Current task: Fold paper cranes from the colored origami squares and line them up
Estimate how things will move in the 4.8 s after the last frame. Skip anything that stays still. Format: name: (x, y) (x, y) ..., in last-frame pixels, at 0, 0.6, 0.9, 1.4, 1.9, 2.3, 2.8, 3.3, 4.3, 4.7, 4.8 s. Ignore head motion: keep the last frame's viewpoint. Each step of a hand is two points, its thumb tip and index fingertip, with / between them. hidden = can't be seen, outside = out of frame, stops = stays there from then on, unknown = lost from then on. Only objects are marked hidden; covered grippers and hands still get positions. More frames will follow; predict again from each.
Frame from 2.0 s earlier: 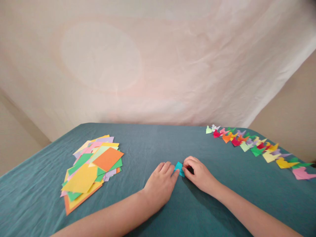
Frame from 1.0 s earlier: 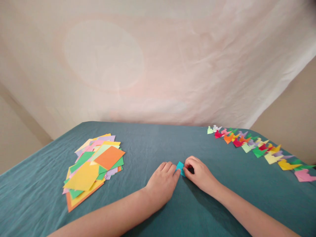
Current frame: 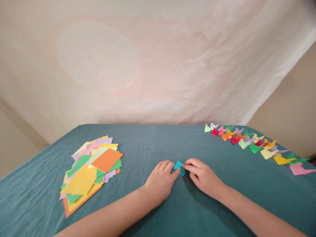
left hand: (173, 178)/(181, 171) (173, 178)/(181, 170) (174, 178)/(180, 171) (173, 178)/(180, 171) (174, 178)/(180, 171) (171, 177)/(176, 171) (175, 177)/(181, 171) (175, 177)/(179, 170) (175, 178)/(180, 170) (175, 176)/(177, 171) (173, 176)/(175, 171)
right hand: (192, 171)/(181, 171) (187, 174)/(182, 173) (187, 175)/(183, 173) (189, 176)/(182, 173) (187, 176)/(182, 173) (188, 176)/(183, 173) (187, 176)/(183, 174) (189, 176)/(185, 177) stops

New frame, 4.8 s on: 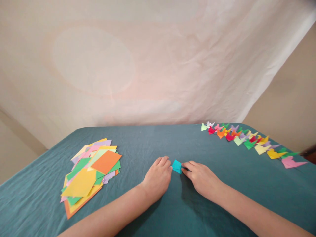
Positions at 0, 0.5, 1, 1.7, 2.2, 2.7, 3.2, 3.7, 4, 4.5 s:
turquoise folded origami paper: (177, 167) (178, 166) (175, 167) (171, 160) (176, 165) (176, 166) (176, 165) stops
left hand: (171, 174)/(173, 169) (168, 172)/(173, 172) (170, 166)/(175, 158) (168, 161)/(170, 154) (170, 170)/(176, 160) (174, 172)/(176, 167) (174, 169)/(176, 170) (176, 163)/(175, 166) stops
right hand: (186, 172)/(183, 173) (184, 169)/(180, 163) (180, 166)/(181, 164) (173, 159)/(173, 154) (177, 159)/(175, 159) (176, 160)/(175, 161) (178, 163)/(177, 166) (189, 171)/(177, 169) stops

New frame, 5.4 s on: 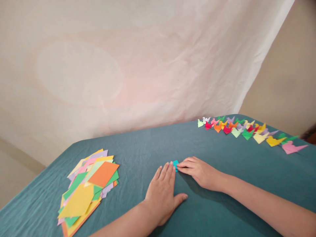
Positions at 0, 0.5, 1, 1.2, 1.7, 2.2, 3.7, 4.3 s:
right hand: (187, 174)/(176, 171) (187, 173)/(177, 172) (188, 173)/(177, 172) (191, 172)/(176, 170) (194, 175)/(176, 169) (193, 175)/(176, 171) (187, 176)/(178, 173) (193, 172)/(178, 168)

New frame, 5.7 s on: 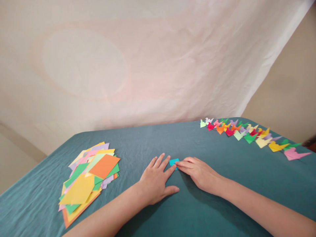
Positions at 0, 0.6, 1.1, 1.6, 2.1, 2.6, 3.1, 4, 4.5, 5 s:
left hand: (180, 190)/(177, 166) (180, 190)/(177, 167) (181, 190)/(175, 166) (182, 190)/(174, 167) (166, 166)/(173, 163) (172, 173)/(176, 164) (173, 170)/(176, 166) (176, 168)/(174, 159) (175, 168)/(173, 159) (178, 168)/(177, 164)
right hand: (185, 173)/(175, 168) (185, 173)/(175, 168) (186, 173)/(175, 168) (187, 172)/(176, 169) (186, 173)/(176, 170) (184, 173)/(178, 171) (184, 172)/(178, 172) (183, 168)/(181, 165) (183, 168)/(181, 165) (183, 166)/(186, 170)

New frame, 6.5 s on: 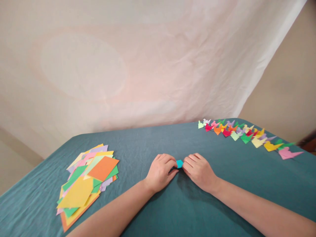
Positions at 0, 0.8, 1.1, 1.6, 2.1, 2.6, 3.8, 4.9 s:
left hand: (178, 171)/(178, 168) (178, 171)/(177, 172) (178, 171)/(178, 171) (179, 171)/(176, 171) (178, 167)/(177, 169) (178, 166)/(177, 168) (188, 190)/(183, 166) unknown

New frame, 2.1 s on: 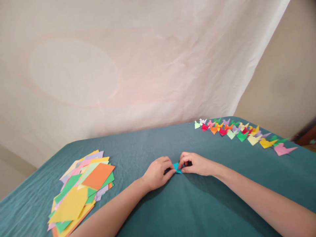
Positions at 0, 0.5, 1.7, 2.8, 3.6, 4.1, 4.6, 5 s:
left hand: (175, 171)/(174, 173) (174, 169)/(174, 171) (185, 195)/(180, 169) unknown
right hand: (183, 171)/(180, 170) (179, 169)/(182, 172) (182, 168)/(180, 169) (182, 171)/(182, 173) (183, 170)/(185, 174) (182, 169)/(184, 170) (183, 170)/(184, 170) (184, 170)/(182, 168)

